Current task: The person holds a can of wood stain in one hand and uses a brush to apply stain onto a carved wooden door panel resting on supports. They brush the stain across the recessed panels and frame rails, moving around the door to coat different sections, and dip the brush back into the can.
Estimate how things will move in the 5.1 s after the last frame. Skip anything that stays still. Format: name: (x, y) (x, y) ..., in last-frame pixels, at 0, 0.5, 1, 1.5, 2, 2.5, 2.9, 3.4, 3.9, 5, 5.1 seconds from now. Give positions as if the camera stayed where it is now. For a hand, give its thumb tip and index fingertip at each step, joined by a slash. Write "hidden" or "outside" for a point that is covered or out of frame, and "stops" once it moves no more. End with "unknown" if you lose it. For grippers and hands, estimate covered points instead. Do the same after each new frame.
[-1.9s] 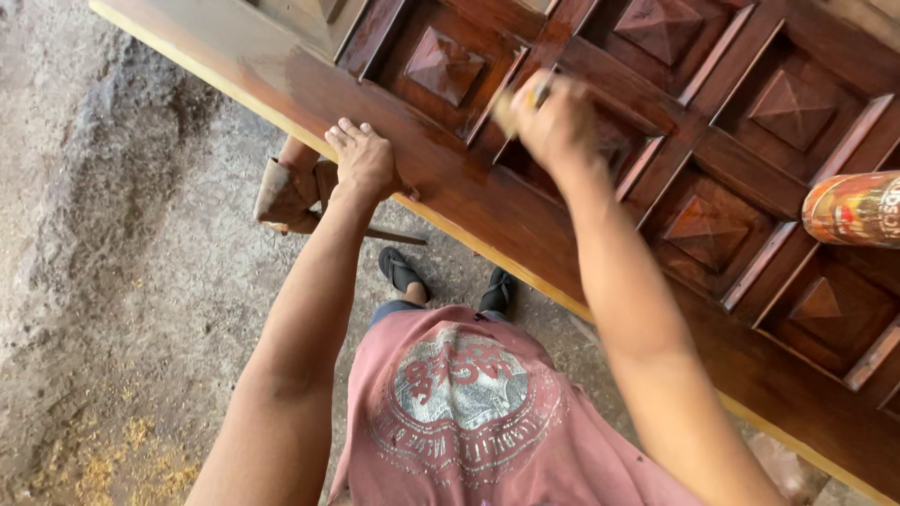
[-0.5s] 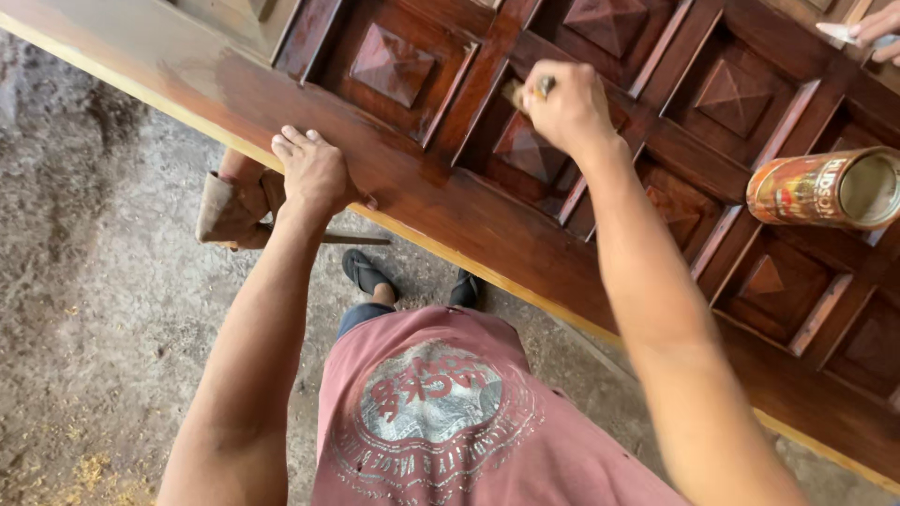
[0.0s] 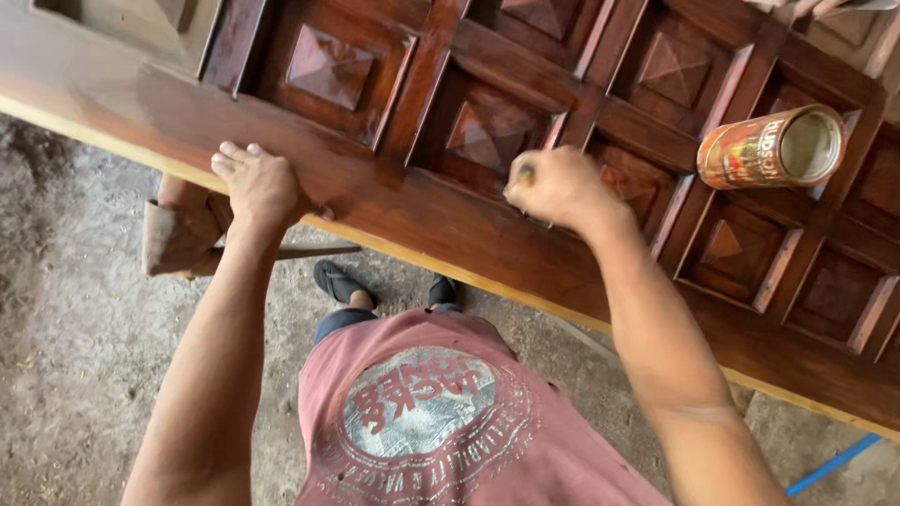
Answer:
open orange can of wood stain: (771, 148) (771, 148) (771, 148) (771, 148) (771, 148) (771, 148) (771, 148) (771, 148) (771, 148) (733, 141) (738, 139)
yellow-handled paintbrush: (523, 180) (610, 156) (582, 208) (661, 189) (605, 180) (551, 129) (470, 172) (501, 257) (541, 371) outside outside
left hand: (331, 217)/(249, 149) (325, 217)/(247, 152) (323, 212)/(243, 152) (315, 214)/(238, 153) (320, 206)/(257, 165) (357, 275)/(331, 242) (306, 278)/(299, 284) (251, 257)/(231, 278) (284, 239)/(250, 188) (754, 189)/(744, 102) (760, 182)/(750, 98)
right hand: (524, 186)/(532, 184) (580, 186)/(579, 189) (607, 174)/(604, 184) (671, 186)/(672, 188) (587, 174)/(591, 170) (529, 156)/(529, 159) (464, 172)/(466, 168) (499, 253)/(506, 251) (534, 372)/(544, 366) (709, 505)/(721, 505) (708, 505)/(721, 504)

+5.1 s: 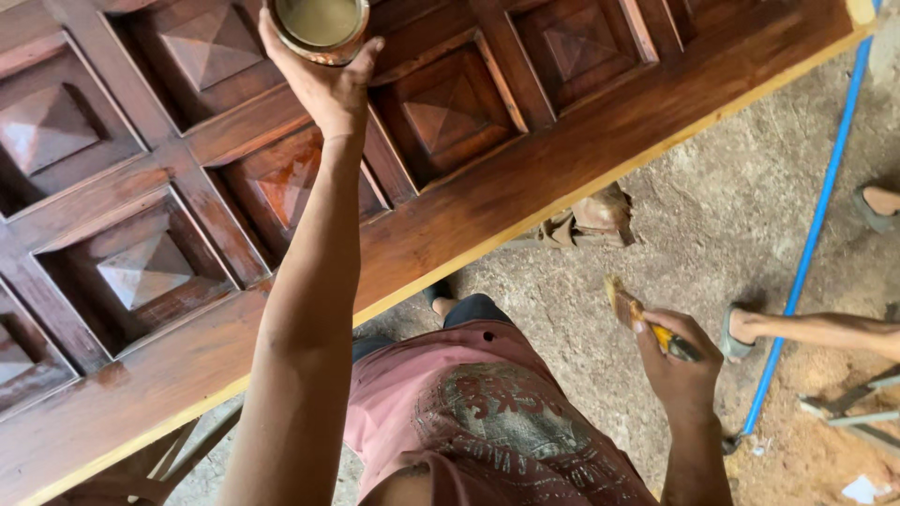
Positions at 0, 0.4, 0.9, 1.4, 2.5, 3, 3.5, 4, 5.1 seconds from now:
open orange can of wood stain: (321, 25) (295, 67) outside outside outside outside outside outside outside
yellow-handled paintbrush: (648, 325) (645, 265) (413, 189) (192, 407) outside outside outside outside outside
left hand: (382, 36)/outside (347, 99)/(234, 69) (202, 476)/outside outside outside outside outside outside outside
right hand: (642, 324)/(650, 312) (634, 261)/(640, 254) (408, 195)/(409, 187) (188, 414)/(188, 406) outside outside outside outside outside

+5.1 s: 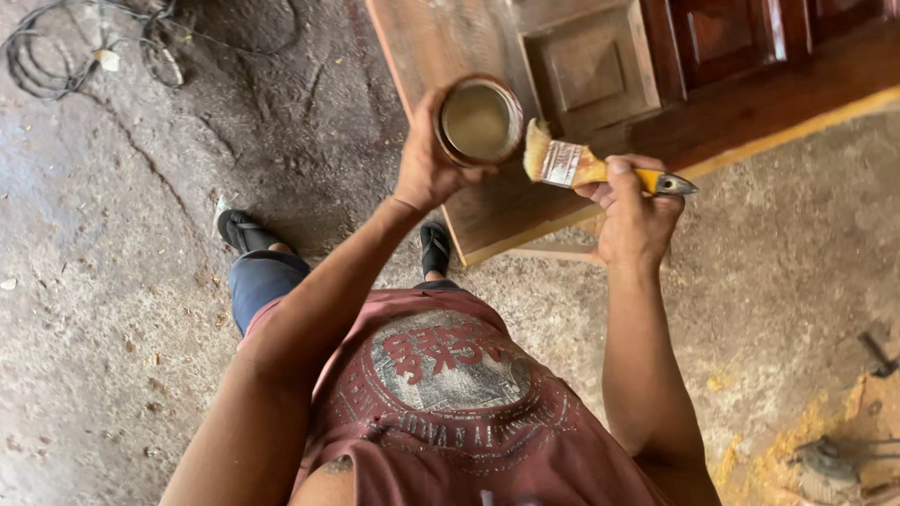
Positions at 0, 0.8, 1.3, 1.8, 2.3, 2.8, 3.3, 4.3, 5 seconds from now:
open orange can of wood stain: (478, 122) (456, 68) (456, 68) (456, 68) (456, 68) (456, 68) (456, 68) (456, 68) (462, 64)
yellow-handled paintbrush: (602, 169) (647, 154) (652, 135) (669, 144) (474, 206) (517, 237) (636, 195) (642, 202) (600, 186)
left hand: (497, 178)/(441, 82) (427, 184)/(405, 130) (419, 205)/(428, 158) (406, 192)/(422, 158) (390, 183)/(428, 163) (406, 197)/(430, 164) (409, 199)/(427, 164) (417, 188)/(424, 161) (471, 148)/(435, 32)
right hand: (616, 163)/(617, 161) (616, 158)/(621, 159) (619, 144)/(620, 150) (629, 144)/(637, 149) (488, 197)/(488, 202) (503, 235)/(507, 236) (598, 202)/(596, 209) (626, 203)/(638, 199) (589, 176)/(599, 177)

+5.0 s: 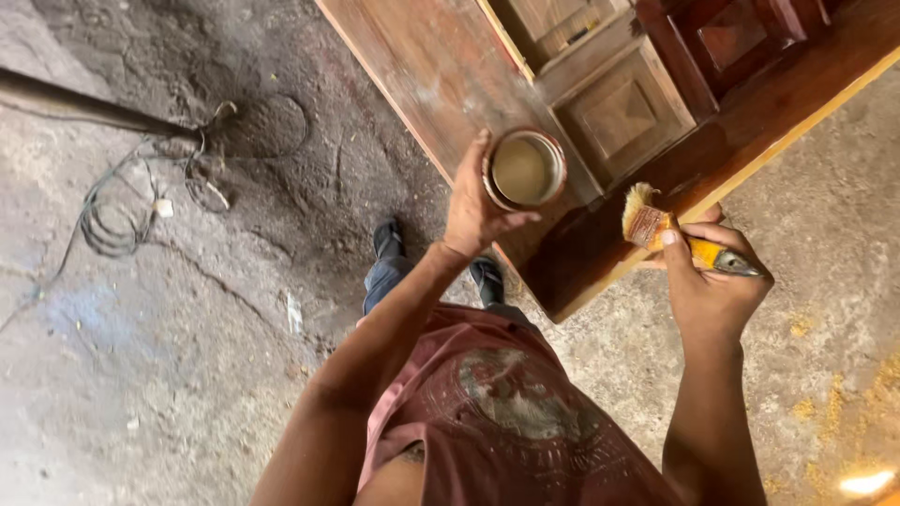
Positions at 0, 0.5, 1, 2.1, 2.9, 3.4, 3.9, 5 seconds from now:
open orange can of wood stain: (525, 170) (527, 173) (524, 163) outside outside outside outside outside
yellow-handled paintbrush: (683, 242) (559, 179) (599, 221) (588, 224) (538, 212) (524, 263) (565, 316) (625, 68)
left hand: (535, 221)/(479, 135) (536, 218)/(509, 136) (510, 207)/(496, 114) (378, 63)/outside (365, 68)/outside (355, 77)/outside (356, 72)/outside (443, 58)/outside
right hand: (670, 235)/(680, 233) (541, 171)/(556, 171) (603, 213)/(608, 211) (585, 208)/(585, 213) (545, 209)/(543, 213) (511, 250)/(507, 243) (572, 300)/(566, 300) (626, 52)/(627, 62)

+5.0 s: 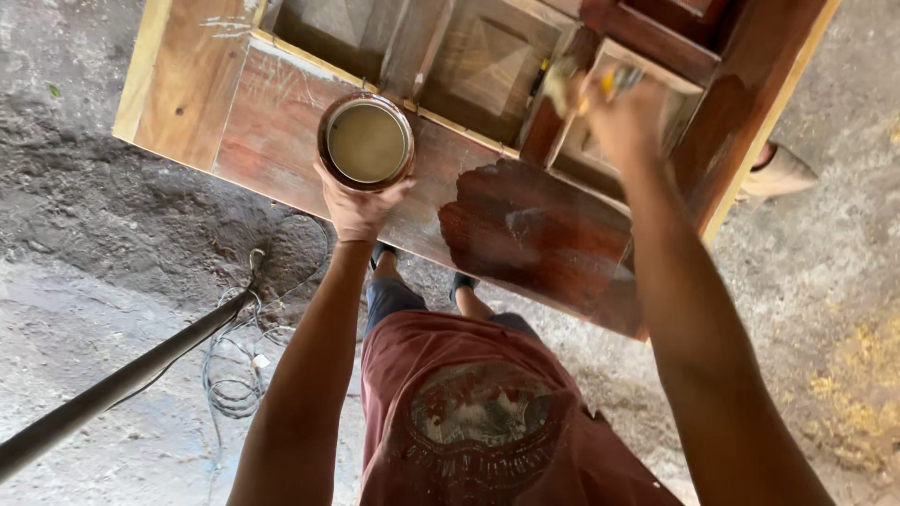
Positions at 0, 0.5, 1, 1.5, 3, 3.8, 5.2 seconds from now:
yellow-handled paintbrush: (591, 86) (657, 80) (640, 54) (608, 96) (606, 136) (637, 175) (618, 125)
right hand: (584, 73)/(589, 78) (620, 88)/(619, 93) (626, 60)/(620, 60) (587, 94)/(588, 102) (588, 137)/(584, 145) (617, 177)/(618, 175) (622, 107)/(620, 100)

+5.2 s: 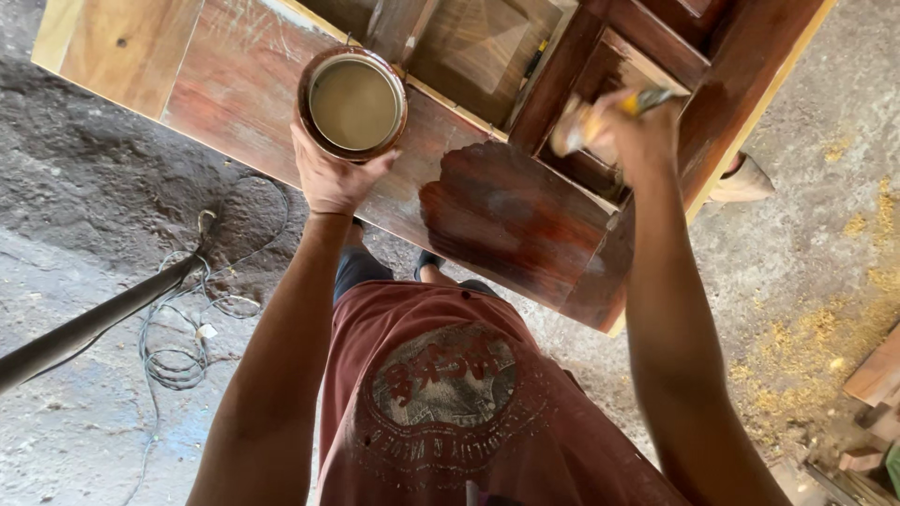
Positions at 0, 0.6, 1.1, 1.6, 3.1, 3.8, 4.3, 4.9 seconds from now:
open orange can of wood stain: (352, 104) (339, 103) (336, 103) (346, 96) (423, 118) (408, 136) (410, 138) (394, 134)
yellow-handled paintbrush: (605, 117) (592, 168) (630, 238) (614, 228) (614, 160) (413, 127) (477, 162) (491, 208)
left hand: (403, 145)/(302, 91) (397, 148)/(294, 90) (393, 150)/(273, 101) (397, 140)/(307, 87) (425, 167)/(383, 71) (417, 189)/(370, 83) (418, 187)/(371, 83) (410, 189)/(358, 84)
right hand: (612, 99)/(610, 91) (596, 163)/(593, 166) (614, 226)/(614, 229) (604, 221)/(609, 213) (606, 171)/(618, 173) (385, 124)/(402, 116) (475, 154)/(485, 154) (493, 206)/(500, 211)

